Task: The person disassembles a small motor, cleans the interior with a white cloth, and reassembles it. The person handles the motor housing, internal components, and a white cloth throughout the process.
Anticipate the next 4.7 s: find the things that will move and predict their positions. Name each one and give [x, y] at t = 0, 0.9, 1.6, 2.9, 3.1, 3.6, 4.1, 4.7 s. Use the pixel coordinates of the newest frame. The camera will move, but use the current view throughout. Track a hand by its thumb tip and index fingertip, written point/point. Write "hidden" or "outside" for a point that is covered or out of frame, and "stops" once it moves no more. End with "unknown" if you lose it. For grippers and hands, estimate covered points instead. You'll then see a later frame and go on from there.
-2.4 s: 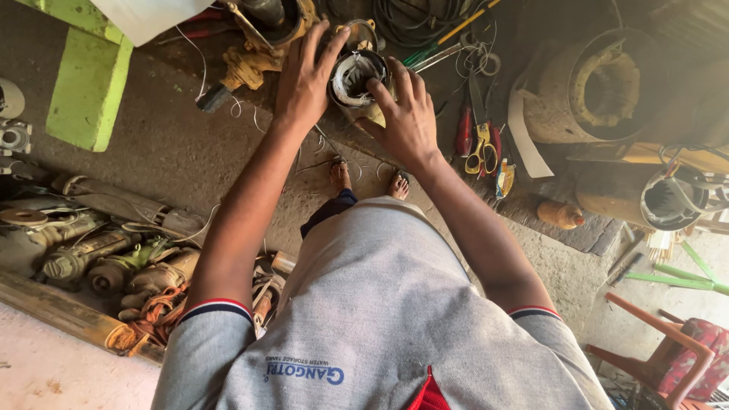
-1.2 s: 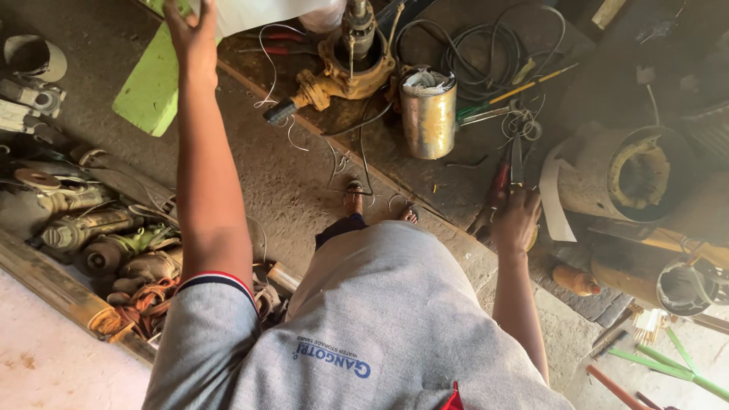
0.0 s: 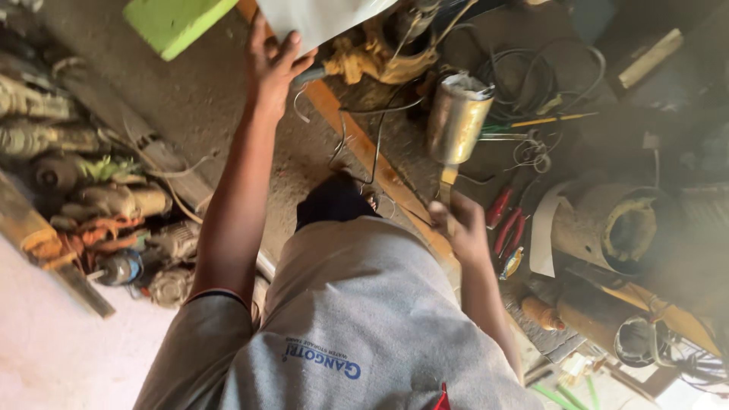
brass-handled scissors: [448, 182] [317, 98] [300, 57] outside outside outside outside [568, 157]
large white insulation sheet: [325, 17] [353, 1] outside outside outside outside outside hidden
white insulation strip: hidden hidden hidden outside outside outside [263, 5] [474, 84]
left hand: [299, 36]/[271, 3] [293, 64]/[261, 30] [287, 69]/[265, 32] [281, 73]/[269, 38] [281, 78]/[270, 45] [279, 76]/[272, 45] [292, 93]/[284, 63] [476, 133]/[505, 128]
right hand: [435, 205]/[432, 203] [332, 136]/[341, 148] [310, 88]/[311, 102] outside outside outside [395, 36]/[413, 38] [531, 172]/[571, 147]

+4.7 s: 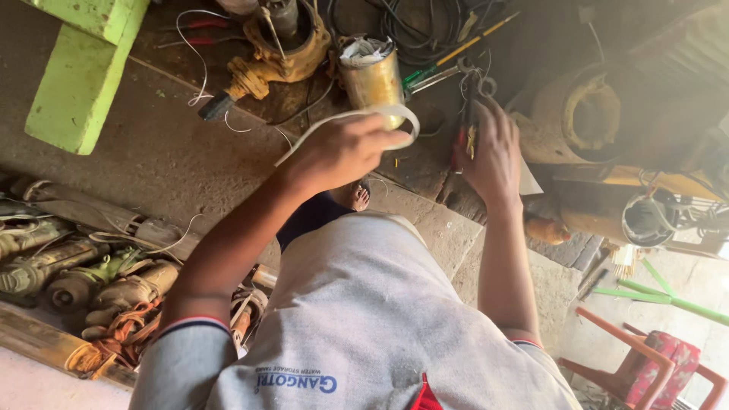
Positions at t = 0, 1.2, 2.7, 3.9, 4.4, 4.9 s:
brass-handled scissors: [470, 128] hidden hidden [446, 106] stops
white insulation strip: [359, 112] [416, 87] [467, 136] [411, 143] [367, 142] [336, 146]
cylindrical metal motor housing: [371, 77] [387, 105] [353, 97] [366, 94] [358, 94] [364, 89]
yellow motor end cover with cable: [342, 51] [342, 51] [332, 39] [350, 38] [342, 41] [349, 37]
left hand: [383, 148]/[402, 134] [387, 144]/[405, 121] [343, 72]/[337, 32] [357, 69]/[347, 29] [355, 66]/[348, 27] [361, 62]/[353, 25]
right hand: [454, 148]/[474, 114] [423, 90]/[428, 79] [386, 85]/[376, 72] [389, 73]/[379, 68] [387, 84]/[386, 84] [360, 144]/[361, 126]

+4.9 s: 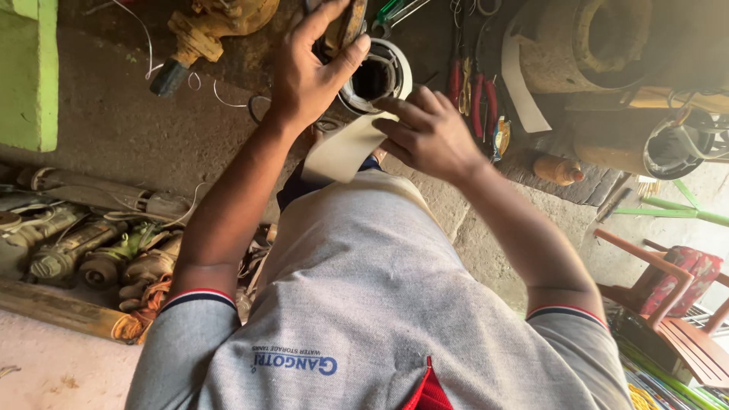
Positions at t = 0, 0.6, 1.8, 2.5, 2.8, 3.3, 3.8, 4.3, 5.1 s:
white insulation strip: [353, 142] [325, 124] [364, 148] [325, 138] [333, 131] [328, 110] [406, 77] [397, 80] [386, 119]
cylindrical metal motor housing: [375, 76] [376, 81] [379, 83] [385, 85] [381, 84] [384, 86] [382, 81] [373, 82] [366, 95]
yellow motor end cover with cable: [349, 25] [366, 35] [373, 32] [381, 34] [383, 34] [385, 39] [381, 39] stops
left hand: [365, 43]/outside [380, 57]/[372, 10] [385, 57]/[378, 11] [390, 61]/[394, 14] [386, 65]/[395, 22] [390, 68]/[397, 18] [385, 69]/[394, 20] [381, 66]/[389, 19] [381, 70]/[387, 21]
right hand: [379, 134]/[377, 113] [344, 132]/[349, 118] [405, 58]/[402, 41] [367, 142]/[371, 112] [380, 137]/[381, 121] [348, 129]/[357, 114] [339, 108]/[354, 102] [332, 106]/[339, 86] [393, 85]/[407, 70]

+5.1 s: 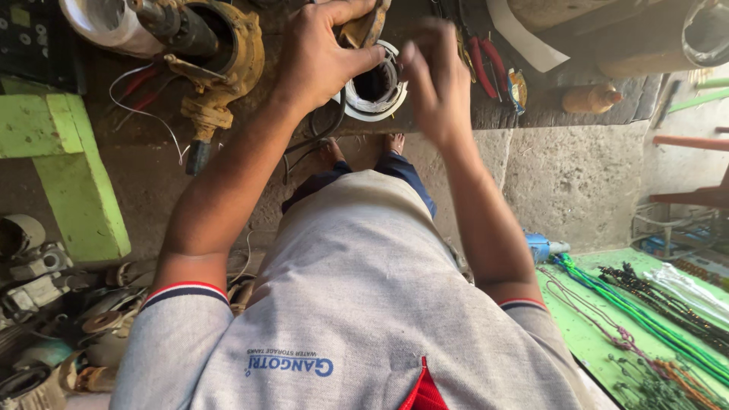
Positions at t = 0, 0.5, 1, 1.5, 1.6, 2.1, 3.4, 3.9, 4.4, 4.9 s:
cylindrical metal motor housing: [372, 83] [405, 64] stops
yellow motor end cover with cable: [364, 25] [385, 15] [394, 0] [380, 27] [376, 31] [378, 24] [362, 26] [355, 23] [350, 30] [335, 32]
left hand: [381, 52]/[371, 2] [395, 45]/outside [414, 28]/outside [338, 60]/[292, 57] [335, 80]/[305, 85] [343, 34]/[328, 23] [333, 38]/[340, 28] [360, 25]/outside [388, 41]/outside [387, 35]/outside
right hand: [398, 61]/[406, 41] [418, 3]/outside outside outside/[376, 8] outside/[377, 9] outside [401, 0]/outside outside/[357, 6] [379, 14]/[351, 23] [348, 22]/[328, 2]

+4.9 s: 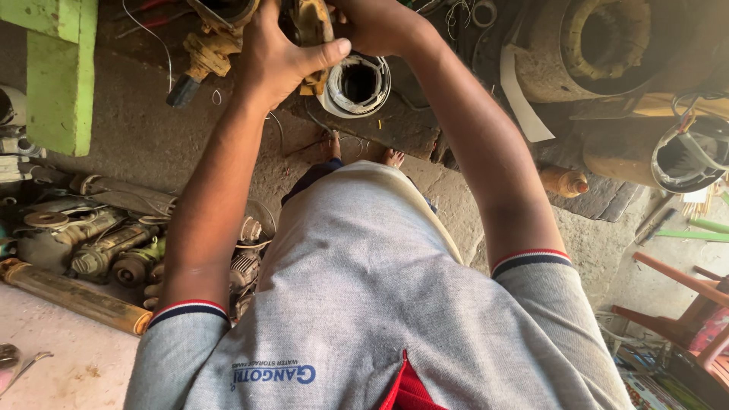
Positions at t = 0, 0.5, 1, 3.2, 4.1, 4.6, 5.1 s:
cylindrical metal motor housing: [357, 84] [357, 84] [357, 84] [357, 84] [357, 77] [351, 78] [339, 95]
yellow motor end cover with cable: [312, 34] [322, 28] [328, 26] [341, 28] [344, 26] [342, 31] [346, 49]
left hand: [344, 53]/outside [357, 55]/outside [363, 52]/outside [369, 48]/outside [369, 44]/[340, 6] [362, 54]/outside [362, 64]/outside
right hand: [334, 32]/[321, 8] [338, 36]/[334, 13] [327, 32]/[320, 10] [348, 43]/[347, 21] [369, 54]/[366, 22] [383, 60]/[380, 24] [347, 84]/[371, 28]

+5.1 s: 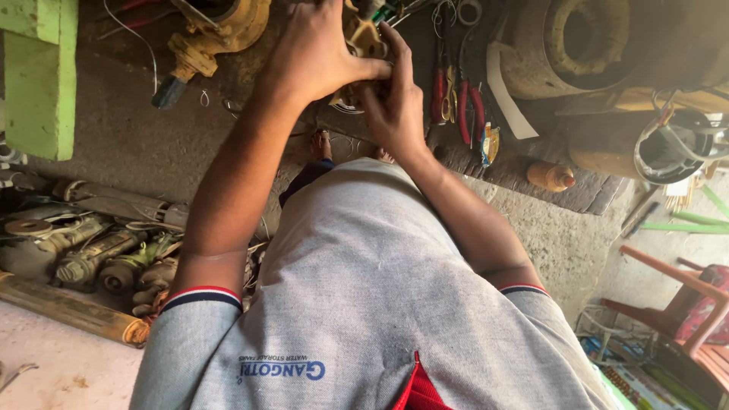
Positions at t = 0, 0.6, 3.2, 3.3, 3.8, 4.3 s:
cylindrical metal motor housing: [353, 92] [355, 110] [355, 110] [355, 110] [358, 111] [369, 109]
yellow motor end cover with cable: [363, 46] [338, 63] [350, 75] [350, 70] [354, 89] [361, 91]
left hand: [379, 61]/outside [307, 69]/[296, 72] unknown
right hand: [363, 80]/[390, 25] [364, 39]/[375, 20] [341, 107]/[370, 40] [342, 105]/[367, 36] [361, 116]/[363, 48] [369, 122]/[371, 50]

